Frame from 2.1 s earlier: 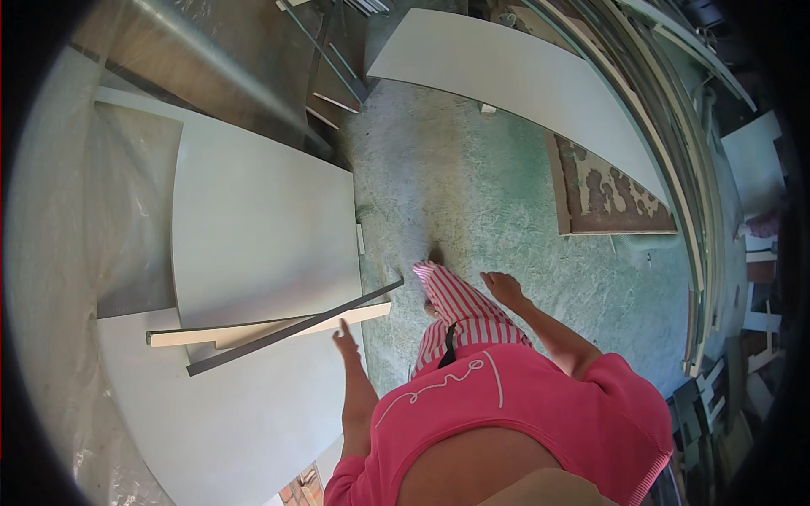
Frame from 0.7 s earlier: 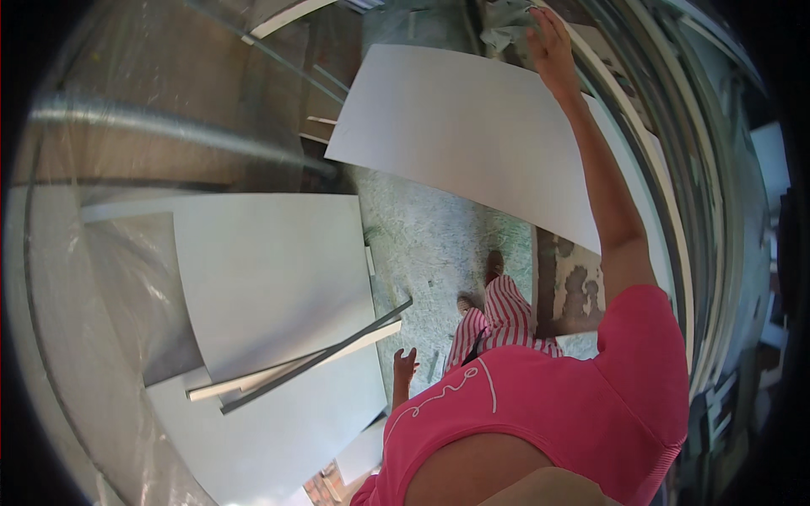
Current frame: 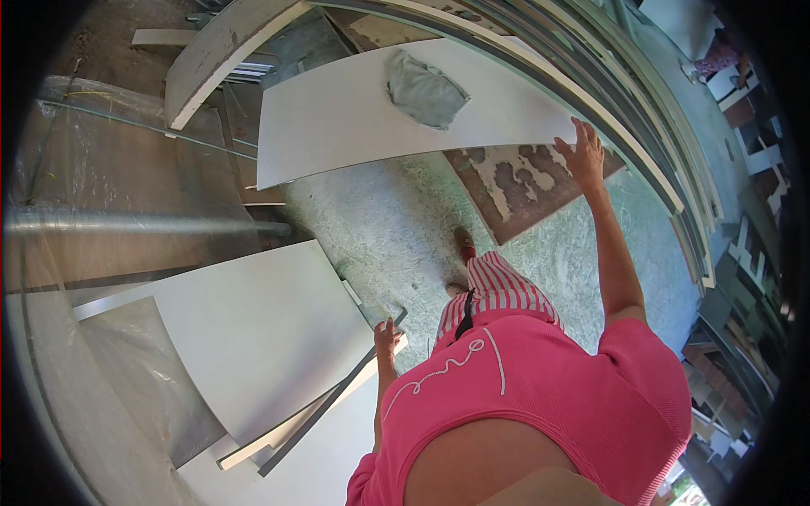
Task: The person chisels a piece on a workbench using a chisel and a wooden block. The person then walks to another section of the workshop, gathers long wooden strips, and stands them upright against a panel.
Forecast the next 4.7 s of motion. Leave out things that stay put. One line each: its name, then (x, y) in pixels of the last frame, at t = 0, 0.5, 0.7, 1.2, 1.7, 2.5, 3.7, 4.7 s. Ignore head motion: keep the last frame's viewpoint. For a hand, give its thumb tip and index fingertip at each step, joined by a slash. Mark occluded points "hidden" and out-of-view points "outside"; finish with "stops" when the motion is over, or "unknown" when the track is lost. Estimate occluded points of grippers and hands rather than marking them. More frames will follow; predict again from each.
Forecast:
dark green-edged strip with a shorter brown strip: hidden (494, 48) (477, 44) (470, 41) (463, 35) (379, 155) (332, 467) (326, 436)
left hand: (391, 317)/(383, 320) (414, 349)/(412, 351) (435, 352)/(433, 356) (467, 328)/(464, 331) (479, 329)/(478, 331) (340, 222)/(331, 220) (328, 480)/(322, 474) (323, 443)/(326, 444)
right hand: (556, 140)/(574, 116) (549, 103)/(568, 71) (545, 103)/(558, 68) (537, 91)/(549, 69) (539, 92)/(547, 74) (558, 216)/(551, 180) (482, 291)/(473, 268) (497, 282)/(498, 265)

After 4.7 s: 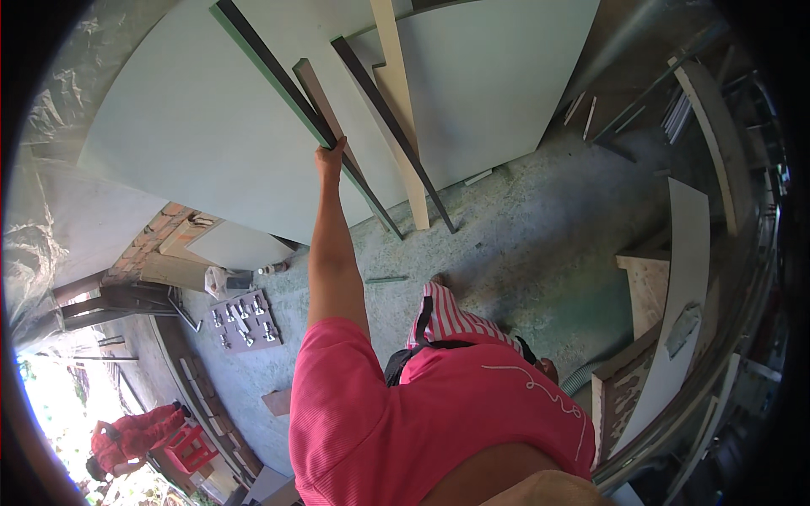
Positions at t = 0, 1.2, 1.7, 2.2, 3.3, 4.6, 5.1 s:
dark green-edged strip with a shorter brown strip: (319, 129) (303, 120) stops
bundle of long wooden strips: hidden hidden (647, 436) (647, 436) (645, 422) stops
left hand: (344, 138)/(336, 139) (371, 207)/(362, 197) (435, 267)/(429, 262) (483, 276)/(481, 269) (563, 310)/(559, 301) (646, 404)/(635, 392) (662, 407)/(650, 416)
right hand: (535, 360)/(542, 357) (518, 350)/(521, 348) (535, 370)/(538, 368) (624, 446)/(634, 456) (619, 435)/(624, 445) (557, 472)/(570, 476) (503, 490)/(509, 491)

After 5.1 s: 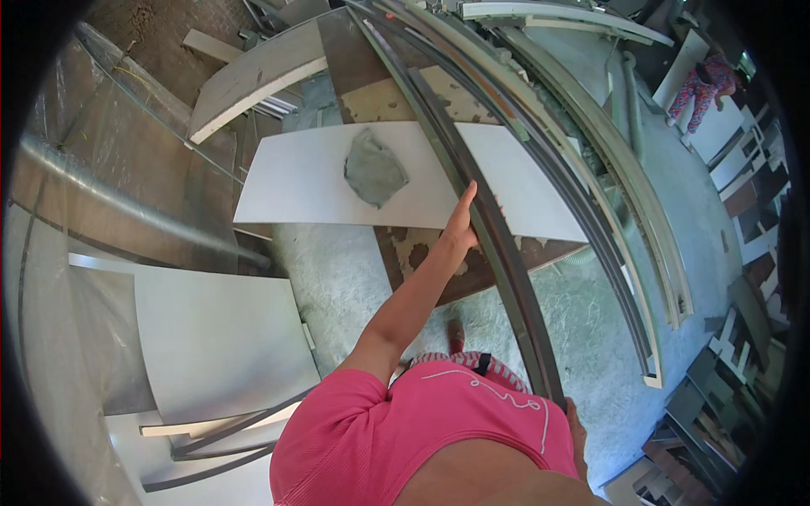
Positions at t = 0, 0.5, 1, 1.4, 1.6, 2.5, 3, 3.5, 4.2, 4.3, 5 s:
bundle of long wooden strips: (485, 215) (429, 164) (235, 104) (188, 199) (223, 237) (166, 399) (161, 398) (177, 413) (158, 417) (155, 417) (157, 429)
short dark green strip: hidden hidden hidden hidden hidden hidden hidden (202, 396) (193, 377) (196, 385) (209, 443)
long grey strip: hidden hidden hidden hidden hidden hidden hidden (151, 402) (155, 372) (155, 372) (176, 404)
left hand: (471, 181)/(493, 191) (470, 228)/(481, 227) (409, 245)/(413, 238) (290, 312)/(291, 293) (255, 344)/(258, 323) (188, 398)/(185, 394) (181, 394)/(184, 397) (184, 401)/(185, 407) (193, 402)/(195, 403) (191, 401)/(192, 405) (191, 408)/(191, 437)
right hand: (549, 421)/(569, 399) (525, 359)/(533, 337) (340, 279)/(333, 257) (349, 332)/(336, 315) (381, 353)/(368, 338) (234, 406)/(216, 380) (231, 400)/(220, 387) (251, 395)/(249, 387) (235, 370)/(233, 364) (236, 373)/(235, 369) (238, 399)/(237, 393)

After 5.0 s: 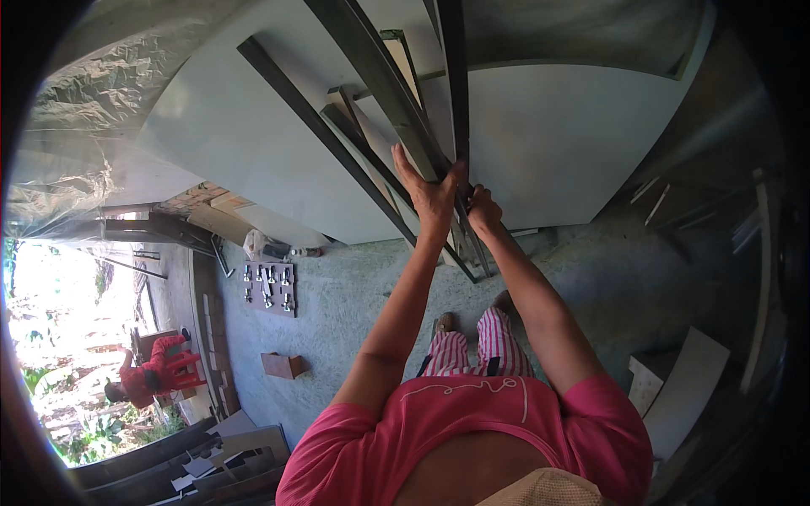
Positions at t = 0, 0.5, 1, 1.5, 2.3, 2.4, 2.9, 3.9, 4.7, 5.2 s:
dark green-edged strip with a shorter brown strip: (335, 148) (335, 148) (339, 167) (369, 172) (380, 184) (384, 186) (368, 162) (371, 152) (368, 146) (359, 149)
bundle of long wooden strips: (408, 114) (259, 197) stops
short dark green strip: (392, 180) (372, 169) (412, 223) (421, 219) (432, 218) (436, 219) (449, 208) (347, 135) (341, 126) (337, 120)
long grey strip: (458, 101) (496, 109) (523, 150) (466, 159) (402, 163) (402, 163) (402, 163) (402, 163) (413, 180) (487, 169)
left hand: (464, 167)/(398, 146) (429, 183)/(383, 166) (338, 179)/(351, 180) (364, 168)/(371, 173) (378, 161)/(369, 147) (379, 163)/(372, 148) (366, 166)/(368, 155) (365, 162)/(364, 149) (366, 157)/(373, 153) (356, 157)/(373, 154)
right hand: (467, 197)/(475, 192) (487, 178)/(494, 169) (518, 158)/(490, 137) (420, 183)/(449, 144) (420, 180)/(423, 165) (416, 179)/(420, 165) (416, 179)/(421, 174) (399, 163)/(440, 127) (394, 192)/(414, 169) (459, 166)/(486, 146)

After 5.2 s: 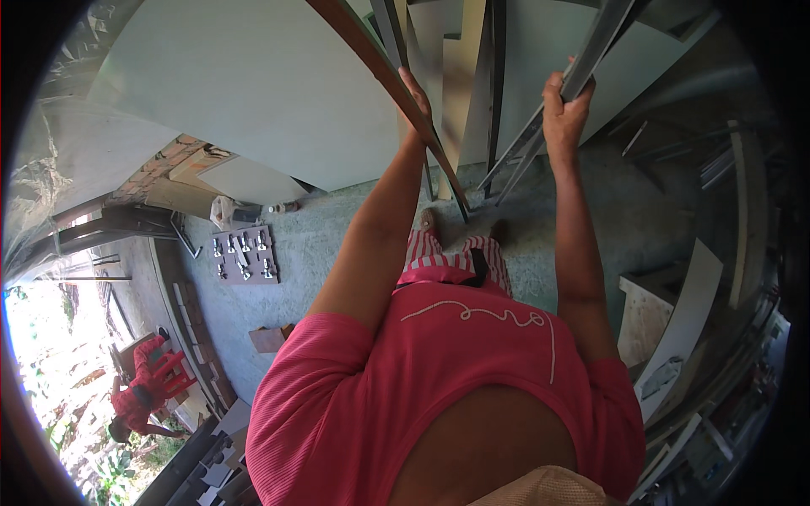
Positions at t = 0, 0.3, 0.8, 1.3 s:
long grey strip: (572, 83) (606, 82) (562, 50) (560, 62)
left hand: (402, 67)/(409, 69) (399, 69)/(402, 69) (396, 70)/(394, 70) (395, 70)/(391, 69)
right hand: (551, 77)/(570, 64) (588, 74)/(598, 61) (546, 40)/(565, 32) (544, 54)/(545, 57)

